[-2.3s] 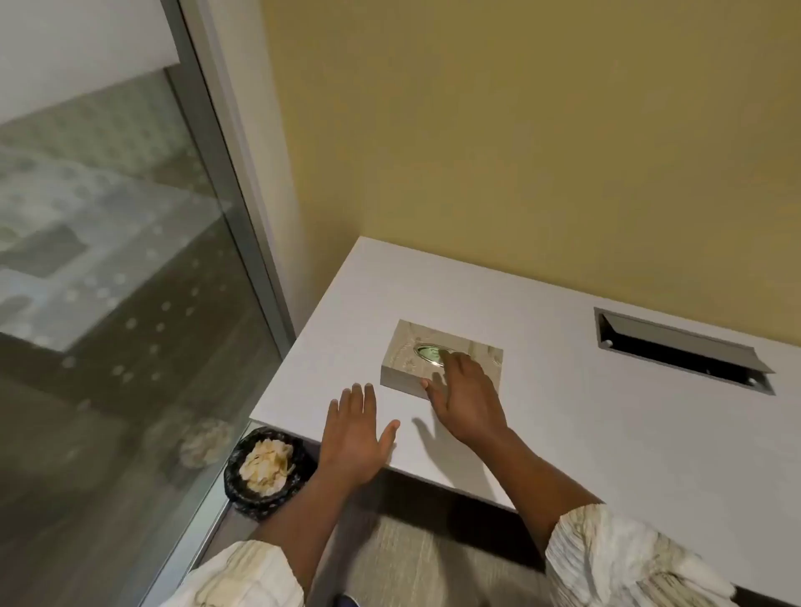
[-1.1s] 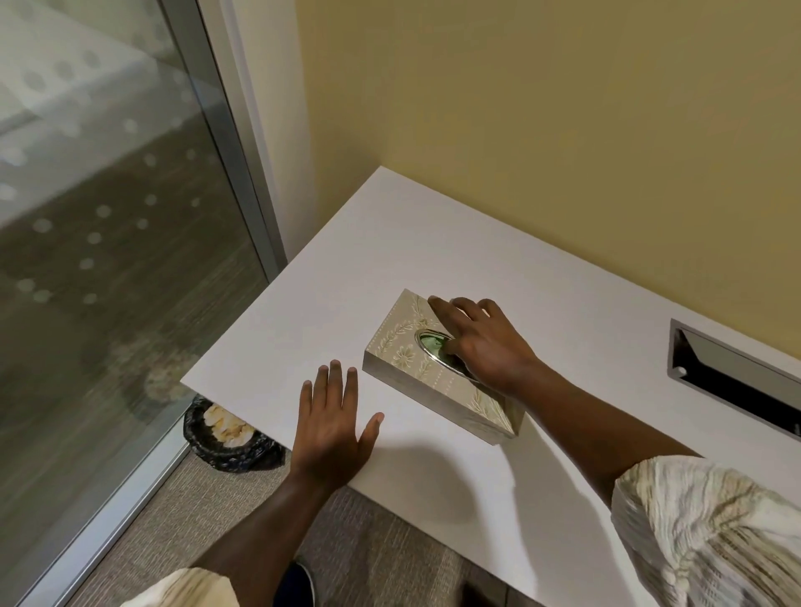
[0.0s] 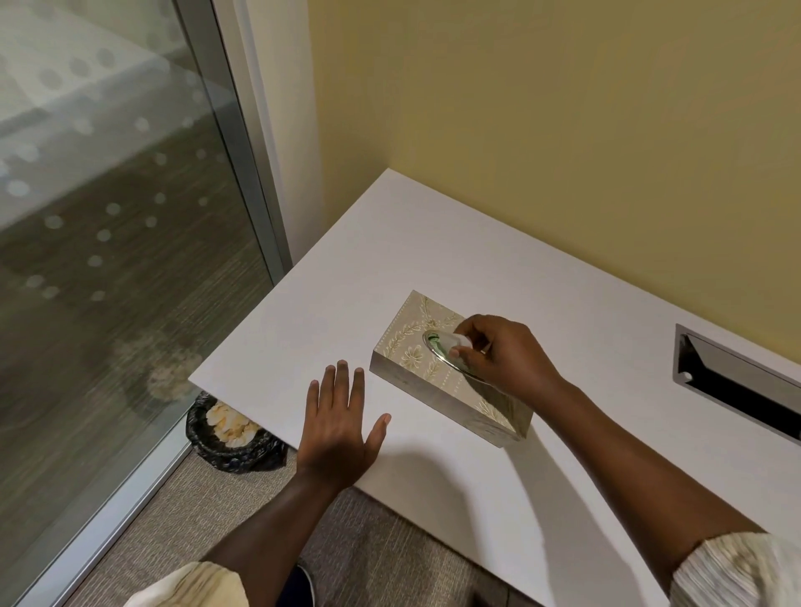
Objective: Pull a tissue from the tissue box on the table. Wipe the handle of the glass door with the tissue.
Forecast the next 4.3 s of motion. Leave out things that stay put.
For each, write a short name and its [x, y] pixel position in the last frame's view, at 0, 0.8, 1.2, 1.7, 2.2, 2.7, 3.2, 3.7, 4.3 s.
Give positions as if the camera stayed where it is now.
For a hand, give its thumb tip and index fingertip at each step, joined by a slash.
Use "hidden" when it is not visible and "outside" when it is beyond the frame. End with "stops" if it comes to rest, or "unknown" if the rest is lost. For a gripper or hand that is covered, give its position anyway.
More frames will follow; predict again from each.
white tissue: [457, 343] [442, 326] [382, 351] [222, 354] outside hidden hidden hidden hidden
left hand: [381, 410]/[352, 372] [365, 386]/[349, 364] [377, 320]/[387, 319] [192, 306]/[211, 304] outside unknown
right hand: [458, 347]/[458, 340] [455, 293]/[443, 299] [374, 298]/[366, 303] [235, 355]/[251, 361] [72, 488]/[88, 495] unknown

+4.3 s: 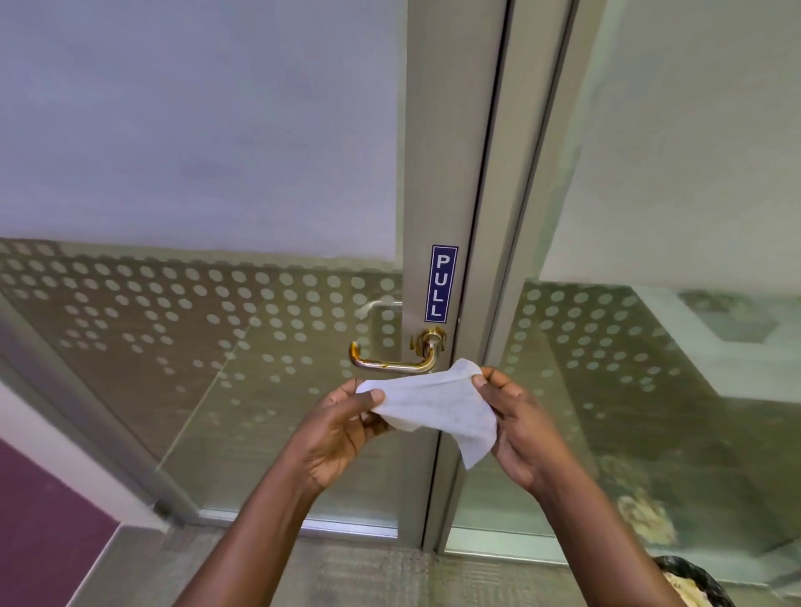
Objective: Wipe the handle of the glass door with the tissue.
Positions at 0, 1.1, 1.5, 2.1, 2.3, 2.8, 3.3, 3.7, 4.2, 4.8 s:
white tissue: [434, 404] [393, 366] [396, 367] [380, 358] [383, 365] [406, 373] [378, 361] [367, 363] [367, 344] [357, 370]
left hand: [392, 398]/[392, 383] [342, 334]/[347, 326] [343, 337]/[348, 336] [341, 320]/[350, 305] [380, 278]/[392, 249] [397, 255]/[419, 215] stops
right hand: [471, 379]/[459, 372] [447, 359]/[444, 358] [457, 371]/[460, 368] [369, 372]/[380, 349] [360, 368]/[375, 368] [359, 350]/[360, 354] [344, 351]/[359, 357] [360, 366]/[388, 373] [346, 352]/[363, 368] [345, 350]/[389, 373]

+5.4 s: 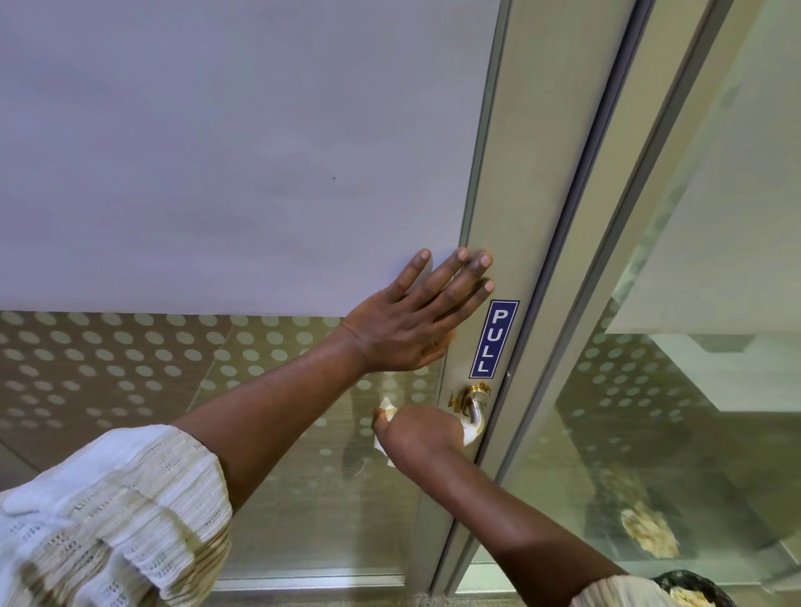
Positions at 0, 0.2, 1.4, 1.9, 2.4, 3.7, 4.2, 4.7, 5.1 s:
white tissue: [390, 423] [398, 416] [427, 455] [387, 426] [385, 415] [376, 415] [444, 433] [447, 432] [432, 432]
right hand: [379, 398]/[404, 435] [390, 414]/[405, 433] [374, 422]/[416, 457] [379, 402]/[402, 429] [381, 424]/[389, 418] [389, 423]/[391, 419] [448, 447]/[443, 414] [456, 416]/[466, 421] [469, 415]/[442, 408]

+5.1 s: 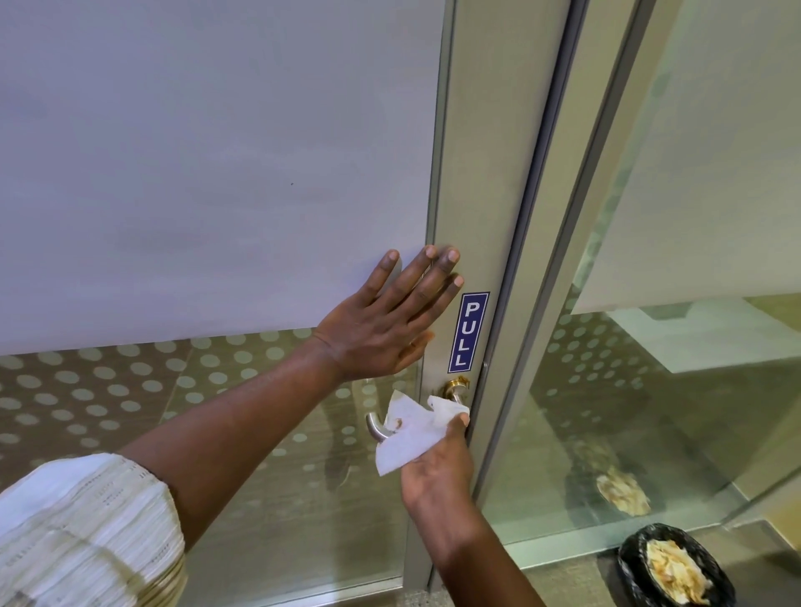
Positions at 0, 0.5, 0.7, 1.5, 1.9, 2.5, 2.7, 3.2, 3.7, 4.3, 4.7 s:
white tissue: [417, 431] [414, 434] [400, 447] [495, 426] [448, 389] [462, 395] [462, 414] [467, 423] [467, 407] [442, 403] [458, 398]
right hand: [451, 408]/[424, 406] [441, 406]/[412, 403] [424, 414]/[401, 414] [493, 392]/[499, 373] [442, 399]/[444, 385] [466, 394]/[461, 381] [474, 406]/[461, 399] [471, 422]/[464, 393] [469, 393]/[465, 394] [456, 382]/[462, 373] [475, 387]/[475, 378]

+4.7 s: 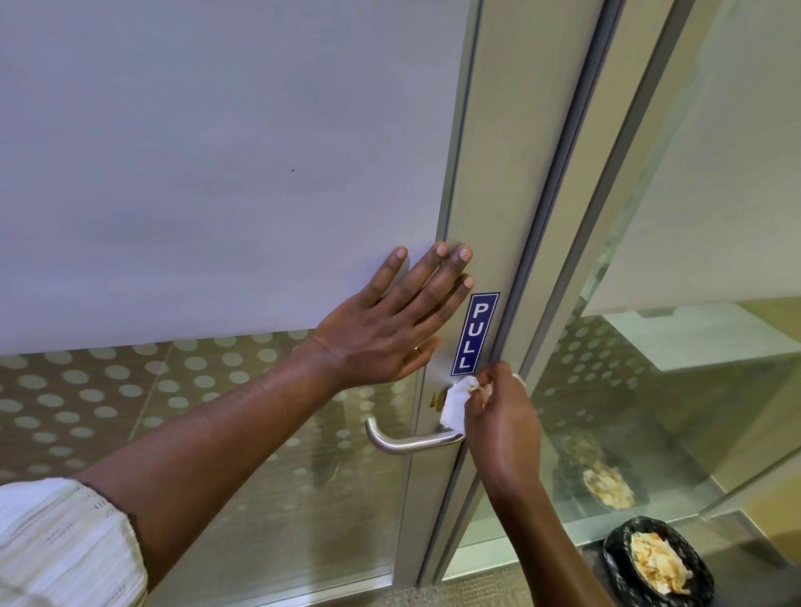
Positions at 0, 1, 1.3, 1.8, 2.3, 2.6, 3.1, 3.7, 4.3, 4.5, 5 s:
white tissue: [462, 402] [437, 397] [466, 382] [471, 421] [437, 416] [435, 419] [438, 397] [441, 394] [436, 424] [446, 426] [487, 389]
right hand: [480, 390]/[480, 381] [430, 426]/[422, 411] [460, 414]/[449, 383] [465, 438]/[469, 407] [408, 467]/[405, 438] [397, 469]/[416, 421] [379, 429]/[417, 389] [384, 421]/[417, 383] [389, 463]/[404, 435] [412, 468]/[423, 452] [477, 406]/[472, 388]

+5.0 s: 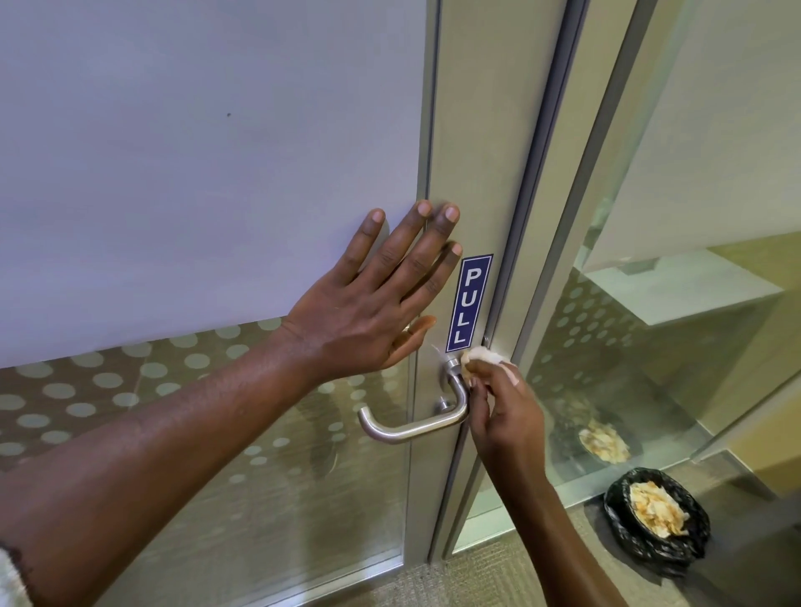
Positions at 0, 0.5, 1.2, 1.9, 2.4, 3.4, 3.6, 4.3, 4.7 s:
white tissue: [486, 363] [446, 355] [466, 360] [427, 409] [439, 352] [457, 351] [456, 360] [404, 431] [408, 432]
left hand: [427, 299]/[444, 226] [428, 298]/[445, 226] [430, 300]/[447, 227] [429, 300]/[446, 229] [412, 288]/[444, 226] [422, 288]/[444, 225] stops
right hand: [477, 382]/[470, 363] [429, 384]/[425, 373] [461, 400]/[451, 352] [406, 468]/[409, 416] [379, 395]/[410, 353] [466, 375]/[450, 350] [468, 380]/[449, 365] [409, 447]/[405, 425] [416, 446]/[412, 425]

